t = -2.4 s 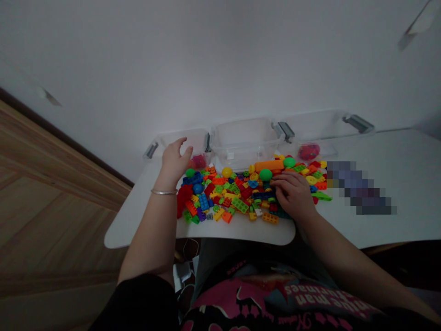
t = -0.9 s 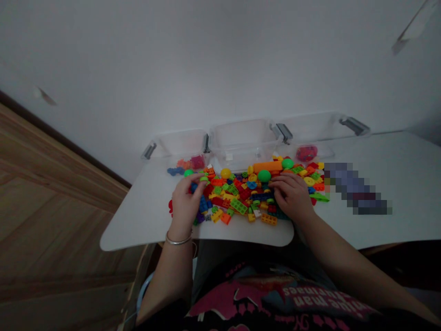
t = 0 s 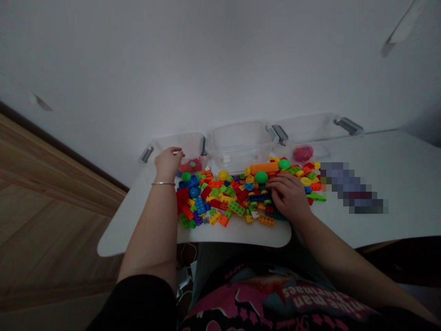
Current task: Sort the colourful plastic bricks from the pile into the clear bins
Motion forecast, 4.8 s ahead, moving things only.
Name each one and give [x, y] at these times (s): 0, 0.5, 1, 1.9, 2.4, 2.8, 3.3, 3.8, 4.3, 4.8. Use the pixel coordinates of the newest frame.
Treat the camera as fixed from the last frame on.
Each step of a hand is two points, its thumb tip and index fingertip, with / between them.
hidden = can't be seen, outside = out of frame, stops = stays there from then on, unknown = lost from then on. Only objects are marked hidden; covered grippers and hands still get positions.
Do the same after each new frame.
lime green ring piece: hidden hidden hidden [221, 183] [168, 146] [182, 152] hidden hidden hidden hidden
left hand: [181, 153]/[181, 151] [186, 157]/[188, 151] [222, 192]/[225, 186] [220, 187]/[221, 183] [171, 148]/[167, 144] [183, 152]/[183, 152] [185, 152]/[186, 150] [232, 173]/[236, 167] [243, 177]/[243, 174] [242, 177]/[241, 174]

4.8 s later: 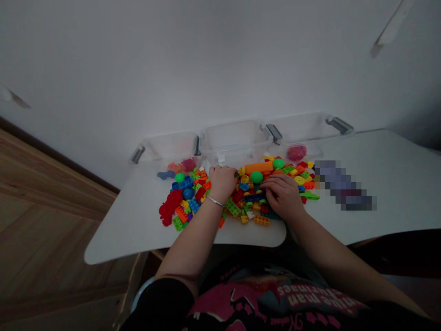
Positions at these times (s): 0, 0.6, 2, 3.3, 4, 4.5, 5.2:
small yellow brick: hidden hidden hidden hidden [240, 178] [208, 154] [175, 151]
left hand: [237, 177]/[236, 174] [232, 173]/[231, 175] [180, 152]/[181, 154] [245, 182]/[246, 178] [244, 181]/[243, 176] [211, 159]/[207, 148] [177, 156]/[174, 155]

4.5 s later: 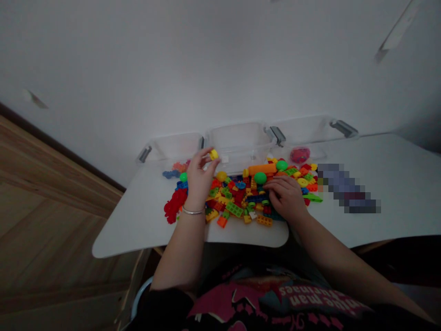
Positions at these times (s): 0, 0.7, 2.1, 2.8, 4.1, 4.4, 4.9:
small yellow brick: [214, 154] [181, 151] hidden hidden hidden hidden hidden
yellow round piece: [246, 172] [246, 172] [246, 170] [246, 171] hidden [191, 168] [191, 168]
left hand: [216, 159]/[212, 149] [183, 156]/[180, 155] [247, 172]/[247, 167] [248, 174]/[246, 167] [183, 156]/[178, 154] [183, 155]/[173, 148] [231, 183]/[233, 174]

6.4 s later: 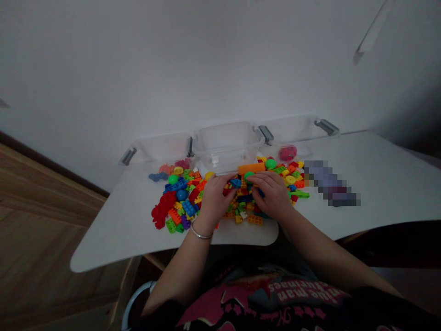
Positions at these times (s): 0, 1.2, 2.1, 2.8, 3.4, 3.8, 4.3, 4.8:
small light blue piece: [236, 183] [253, 176] [281, 146] [266, 155] stops
long dark blue brick: [246, 198] [246, 198] [246, 198] [246, 198] [246, 198] [248, 192] [242, 196] [196, 173]
left hand: [235, 188]/[236, 175] [228, 198]/[228, 187] [228, 198]/[228, 187] [227, 197]/[228, 187] [227, 197]/[228, 187] [228, 197]/[228, 185] [241, 203]/[240, 189] [198, 181]/[188, 170]
right hand: [253, 188]/[246, 180] [254, 179]/[256, 174] [282, 140]/[283, 142] [260, 174]/[257, 173] [246, 206]/[239, 195] [249, 197]/[242, 180] [246, 200]/[239, 183] [253, 198]/[248, 188]

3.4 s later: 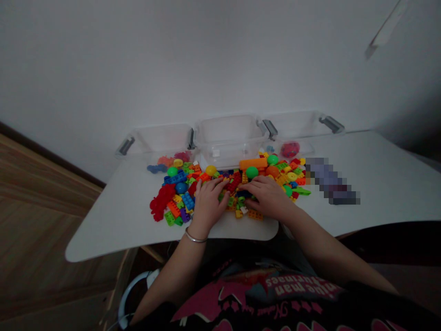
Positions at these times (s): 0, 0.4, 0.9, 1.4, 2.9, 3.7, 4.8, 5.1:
long dark blue brick: [245, 192] [250, 186] [244, 190] [198, 165] hidden hidden hidden hidden
large red plastic piece: [162, 201] [162, 201] [162, 201] [162, 201] [162, 201] [162, 201] [185, 186] [209, 188]
left hand: [227, 191]/[229, 181] [229, 191]/[228, 179] [242, 197]/[242, 183] [198, 174]/[188, 162] [183, 155]/[179, 146] [219, 196]/[217, 183] [185, 188]/[188, 177] [214, 192]/[223, 185]
right hand: [247, 201]/[239, 189] [250, 191]/[244, 174] [248, 195]/[241, 177] [255, 193]/[250, 183] [258, 192]/[251, 185] [258, 193]/[251, 187] [258, 193]/[250, 189] [256, 195]/[247, 189]

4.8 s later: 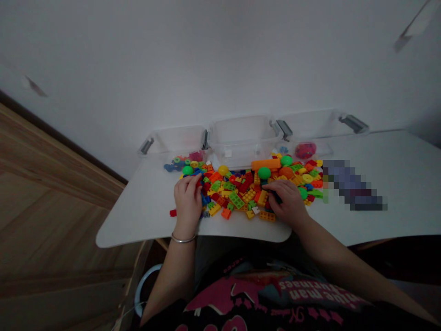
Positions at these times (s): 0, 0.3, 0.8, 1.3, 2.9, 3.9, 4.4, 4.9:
large red plastic piece: [199, 184] [223, 186] [246, 184] [246, 185] hidden [185, 152] stops
left hand: [199, 185]/[202, 175] [226, 191]/[236, 184] [251, 201]/[263, 194] [240, 197]/[236, 172] unknown
right hand: [270, 193]/[263, 189] [268, 195]/[259, 188] [251, 196]/[243, 181] [260, 182]/[253, 175] [253, 202]/[245, 196] stops

